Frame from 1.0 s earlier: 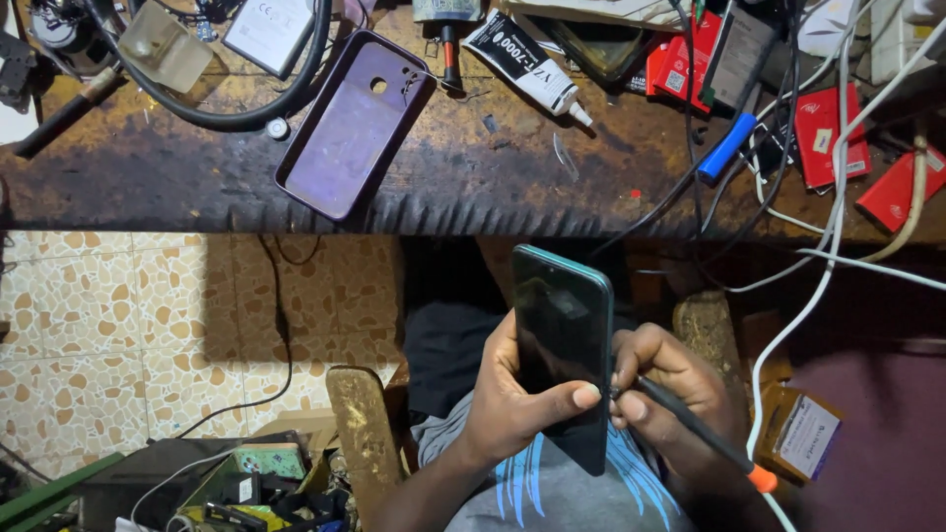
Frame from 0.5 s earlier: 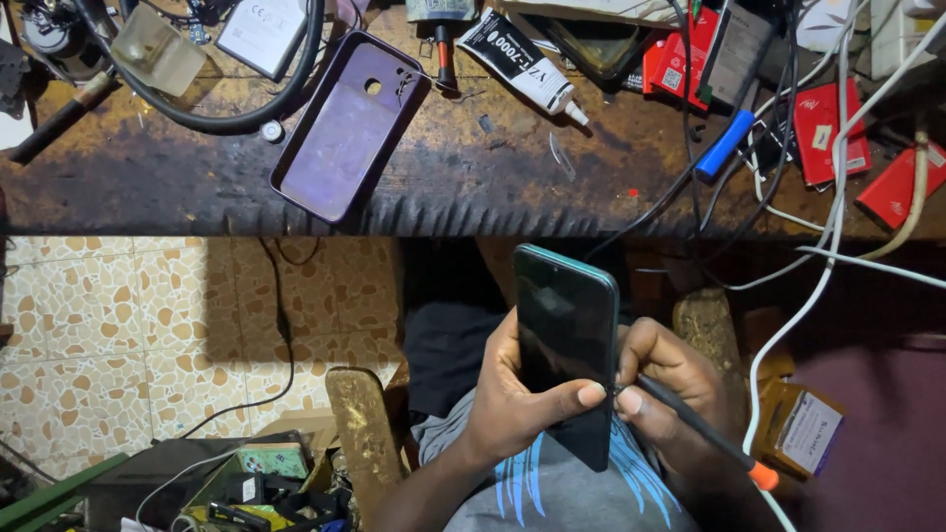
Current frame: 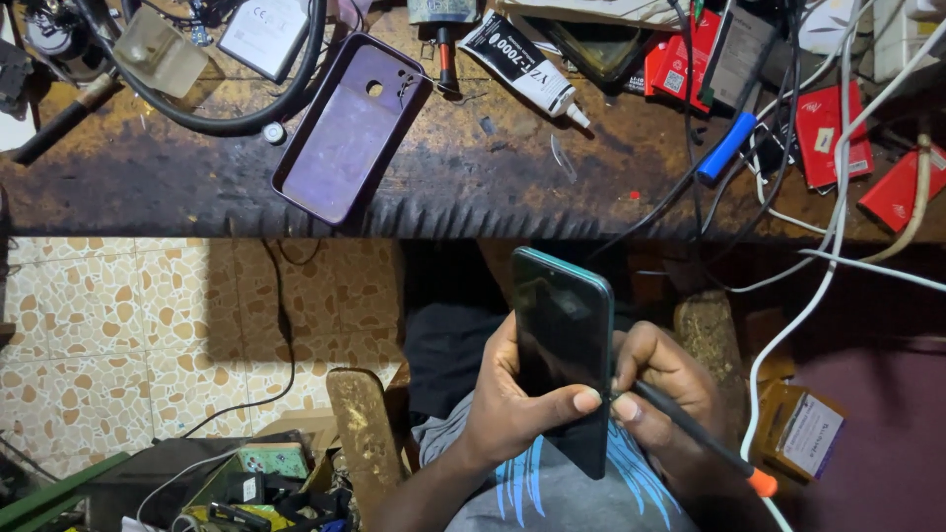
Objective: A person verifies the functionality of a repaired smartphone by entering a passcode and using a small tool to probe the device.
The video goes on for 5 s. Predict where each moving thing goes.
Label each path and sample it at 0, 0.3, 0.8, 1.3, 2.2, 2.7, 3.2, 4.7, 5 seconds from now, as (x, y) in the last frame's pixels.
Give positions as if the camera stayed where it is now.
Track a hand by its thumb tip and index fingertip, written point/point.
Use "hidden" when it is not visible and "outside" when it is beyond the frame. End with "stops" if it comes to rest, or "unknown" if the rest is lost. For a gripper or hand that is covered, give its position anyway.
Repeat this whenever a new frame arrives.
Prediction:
teal smartphone: (563, 355) (562, 359) (564, 362) (565, 363) (577, 370) (577, 370) (572, 368) (591, 384) (591, 382)
black screwdriver with orange cap: (698, 432) (698, 432) (696, 433) (699, 436) (691, 447) (693, 453) (700, 438) (690, 434) (694, 428)
left hand: (594, 393)/(574, 323) (592, 397)/(573, 327) (595, 398)/(577, 325) (592, 405)/(579, 329) (591, 398)/(589, 348) (590, 405)/(593, 335) (588, 400)/(590, 330) (588, 395)/(613, 355) (592, 392)/(613, 354)
right hand: (617, 400)/(620, 392) (617, 405)/(621, 394) (615, 404)/(618, 399) (622, 409)/(620, 395) (620, 396)/(619, 406) (629, 409)/(621, 411) (622, 402)/(623, 402) (618, 412)/(630, 381) (627, 393)/(627, 383)

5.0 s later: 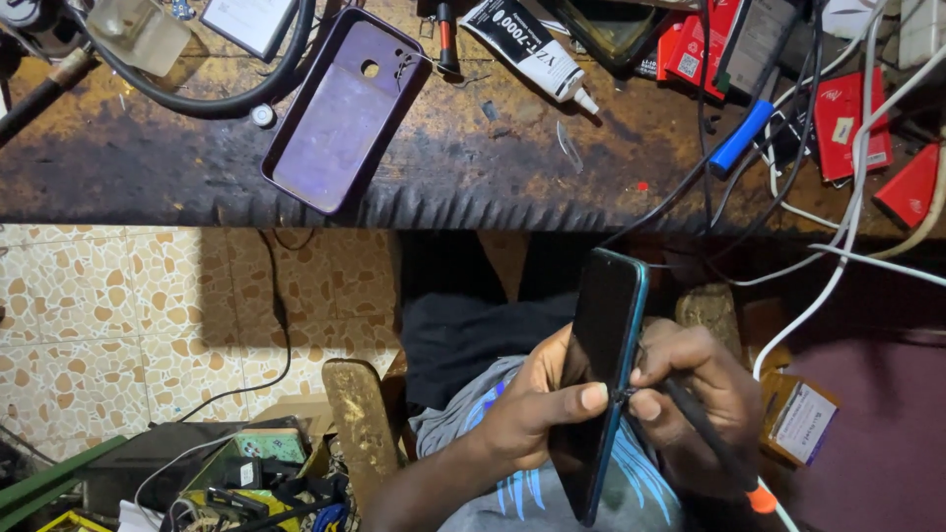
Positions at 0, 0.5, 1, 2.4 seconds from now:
black screwdriver with orange cap: (711, 436) (704, 417) (712, 419) (743, 451)
left hand: (603, 394)/(623, 352) (598, 376)/(619, 352) (602, 377)/(623, 361) (640, 411)/(629, 340)
right hand: (642, 398)/(640, 385) (637, 373)/(636, 364) (641, 371)/(639, 366) (666, 410)/(677, 399)

